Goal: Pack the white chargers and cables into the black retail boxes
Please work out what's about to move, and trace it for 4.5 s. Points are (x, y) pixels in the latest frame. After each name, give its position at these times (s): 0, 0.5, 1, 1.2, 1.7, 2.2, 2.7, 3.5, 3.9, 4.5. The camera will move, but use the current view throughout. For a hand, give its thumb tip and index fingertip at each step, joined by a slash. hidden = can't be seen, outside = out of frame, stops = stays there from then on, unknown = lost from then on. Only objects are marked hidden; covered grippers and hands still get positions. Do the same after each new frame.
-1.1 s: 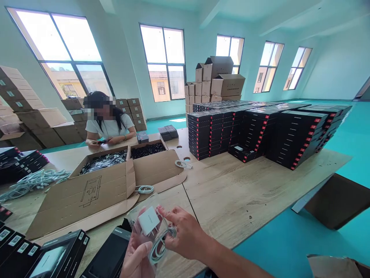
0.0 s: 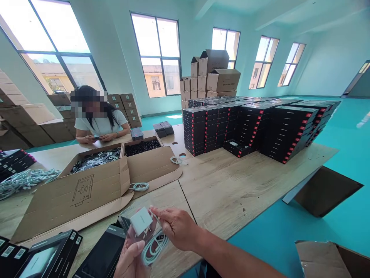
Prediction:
clear tray with white charger and cable: (146, 232) (147, 229) (142, 241) (148, 243) (169, 206) (150, 203) (148, 212) (143, 231) (143, 237) (144, 231)
black retail box: (106, 253) (106, 253) (106, 253) (106, 253) (110, 257) (124, 231) (129, 232) (139, 233) (138, 237) (139, 231)
left hand: (143, 235)/(141, 213) (143, 233)/(143, 211) (128, 247)/(137, 219) (135, 249)/(142, 220) (127, 238)/(119, 223) (136, 233)/(126, 203) unknown
right hand: (161, 221)/(149, 209) (161, 220)/(153, 204) (170, 224)/(161, 211) (171, 210)/(164, 201) (182, 194)/(183, 188) (165, 196)/(167, 180) (157, 189)/(150, 179) (155, 206)/(155, 202) (151, 224)/(152, 215) (153, 219)/(146, 214)

